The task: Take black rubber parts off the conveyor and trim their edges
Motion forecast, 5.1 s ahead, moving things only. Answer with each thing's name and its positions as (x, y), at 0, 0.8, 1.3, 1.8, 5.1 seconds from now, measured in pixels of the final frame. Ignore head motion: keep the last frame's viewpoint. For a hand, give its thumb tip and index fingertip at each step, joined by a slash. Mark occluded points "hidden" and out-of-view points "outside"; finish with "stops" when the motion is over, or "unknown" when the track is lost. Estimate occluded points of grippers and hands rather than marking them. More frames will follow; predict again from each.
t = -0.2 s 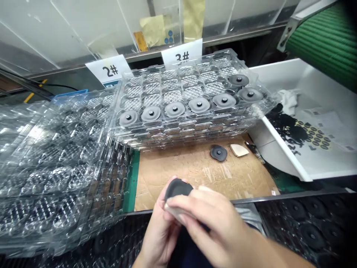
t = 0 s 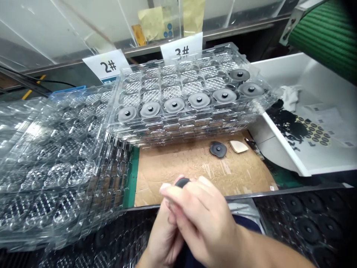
black rubber disc with center stud: (182, 184) (172, 196) (165, 204) (169, 196) hidden
cream wedge-shaped sponge: (165, 188) (167, 206) (186, 172) stops
right hand: (186, 207)/(171, 198) (184, 201)/(170, 206) (190, 173)/(183, 165) (186, 179)/(179, 174) (334, 122)/outside

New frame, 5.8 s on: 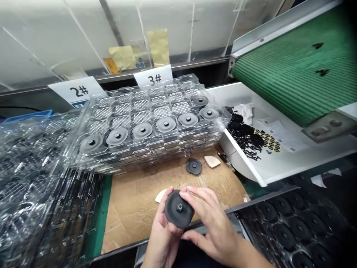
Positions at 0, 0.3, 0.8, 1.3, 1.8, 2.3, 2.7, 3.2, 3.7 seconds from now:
black rubber disc with center stud: (179, 208) (159, 201) (134, 199) (128, 201) (126, 218) (126, 222) (126, 226) (126, 232) (133, 222)
cream wedge-shaped sponge: (161, 196) (161, 196) (161, 196) (155, 200) (112, 232) (103, 253) outside (171, 200) (173, 194)
left hand: (174, 222)/(171, 189) (154, 211)/(154, 187) (125, 204)/(129, 190) (118, 205)/(125, 191) (123, 224)/(131, 201) unknown
right hand: (187, 236)/(185, 197) (181, 224)/(174, 203) (173, 190)/(165, 188) (151, 199)/(146, 197) (124, 229)/(111, 225) (121, 242)/(111, 246) (108, 265)/outside (174, 201)/(169, 193) (172, 200)/(168, 192)

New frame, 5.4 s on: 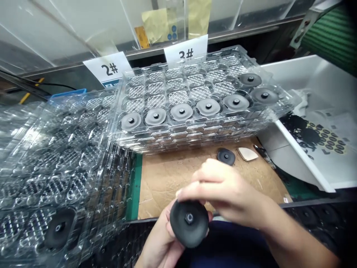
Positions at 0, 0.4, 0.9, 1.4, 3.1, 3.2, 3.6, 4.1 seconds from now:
black rubber disc with center stud: (189, 221) (187, 210) (197, 215) hidden hidden (192, 233) (186, 244) (197, 236)
cream wedge-shaped sponge: (180, 194) (207, 200) (197, 193) (184, 184) (177, 249) (185, 202) (217, 207) (198, 241)
left hand: (197, 221)/(197, 197) (177, 218)/(189, 187) (183, 215)/(194, 193) unknown
right hand: (197, 197)/(182, 198) (209, 197)/(202, 195) (203, 204)/(187, 202) (208, 192)/(192, 194) (198, 244)/(178, 246) (209, 211)/(189, 212) (222, 207)/(213, 199) (220, 230)/(196, 229)

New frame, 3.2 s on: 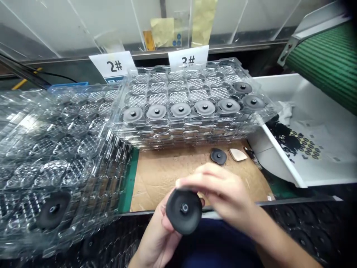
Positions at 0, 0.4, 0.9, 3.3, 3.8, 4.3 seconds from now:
black rubber disc with center stud: (184, 211) (178, 218) (188, 213) (199, 221) (204, 234) (189, 206)
cream wedge-shaped sponge: (180, 183) (208, 197) (189, 212) (209, 184) (201, 210) (223, 194)
left hand: (169, 219)/(183, 188) (163, 227)/(180, 190) (181, 215)/(185, 187) (198, 215)/(212, 205) (191, 211)/(218, 226) (181, 212)/(188, 186)
right hand: (200, 191)/(183, 191) (212, 197)/(204, 191) (208, 205)/(188, 202) (215, 187)/(201, 180) (211, 228)/(197, 235) (220, 192)/(212, 183)

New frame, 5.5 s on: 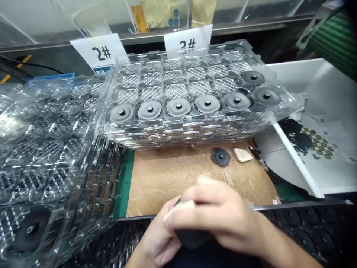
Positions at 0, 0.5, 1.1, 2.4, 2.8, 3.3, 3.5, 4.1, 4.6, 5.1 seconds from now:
black rubber disc with center stud: (191, 231) (176, 178) (170, 157) (173, 194) (166, 194) (165, 194) (163, 190) (162, 193) (153, 191) (160, 201)
cream wedge-shaped sponge: (178, 211) (184, 191) (188, 178) (181, 206) (182, 187) (181, 192) (177, 205) (175, 200) (201, 229) (193, 197)
left hand: (187, 211)/(201, 197) (162, 169)/(180, 161) (158, 151)/(170, 145) (168, 194)/(167, 175) (159, 204)/(157, 179) (155, 205)/(155, 179) (150, 197)/(152, 176) (152, 204)/(155, 175) (144, 211)/(147, 174) (152, 222)/(153, 177)
right hand: (193, 210)/(175, 214) (187, 171)/(182, 170) (184, 162)/(178, 164) (184, 208)/(169, 207) (191, 202)/(176, 196) (181, 207)/(168, 208) (179, 197)/(168, 197) (180, 204)/(168, 201) (195, 221)/(188, 229) (191, 197)/(183, 199)

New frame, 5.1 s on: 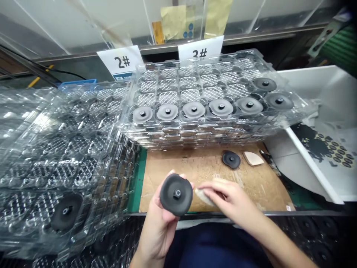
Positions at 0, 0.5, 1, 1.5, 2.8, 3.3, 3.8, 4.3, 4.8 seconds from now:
black rubber disc with center stud: (176, 195) (180, 205) (196, 219) (176, 164) (237, 87) stops
black rubber disc with center stud: hidden hidden hidden hidden hidden (275, 206) (187, 229) (148, 202) (171, 194)
cream wedge-shaped sponge: (204, 197) (200, 176) (200, 176) (200, 176) (200, 176) (200, 176) (200, 176) (194, 185) (177, 184)
left hand: (175, 208)/(170, 172) (175, 226)/(166, 181) (197, 239)/(182, 197) (172, 171)/(172, 165) unknown
right hand: (205, 193)/(197, 195) (205, 186)/(197, 181) (215, 238)/(202, 221) (219, 189)/(216, 200) unknown

